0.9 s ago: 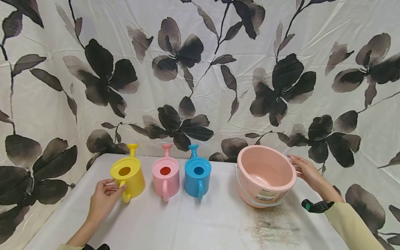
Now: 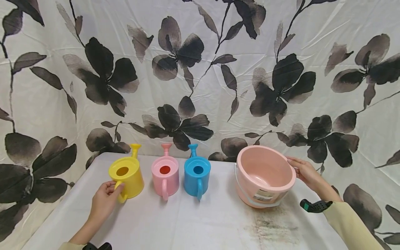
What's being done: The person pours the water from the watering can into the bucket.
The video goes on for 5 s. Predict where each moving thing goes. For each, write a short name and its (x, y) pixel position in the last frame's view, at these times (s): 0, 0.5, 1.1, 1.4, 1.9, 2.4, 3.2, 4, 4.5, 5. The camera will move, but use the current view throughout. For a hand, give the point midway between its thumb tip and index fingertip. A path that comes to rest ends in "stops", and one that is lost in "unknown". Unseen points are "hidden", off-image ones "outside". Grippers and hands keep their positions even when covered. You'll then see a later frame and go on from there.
yellow watering can: (127, 178) (125, 178) (122, 179) (122, 178) (123, 178) (118, 175) (134, 163) (165, 152) (185, 149) (199, 148)
left hand: (114, 182) (111, 185) (101, 182) (102, 179) (101, 177) (95, 174) (109, 160) (141, 147) (162, 142) (178, 140)

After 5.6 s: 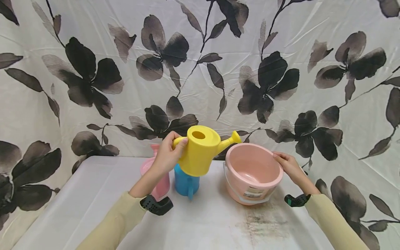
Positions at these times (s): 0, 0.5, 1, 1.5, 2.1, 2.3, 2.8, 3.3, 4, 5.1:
yellow watering can: (199, 151) (207, 151) (213, 150) (216, 150) (218, 149) (217, 149) (218, 149) (220, 150) stops
left hand: (180, 140) (189, 140) (197, 138) (202, 136) (204, 135) (204, 135) (205, 135) (207, 135) (209, 136) (210, 136)

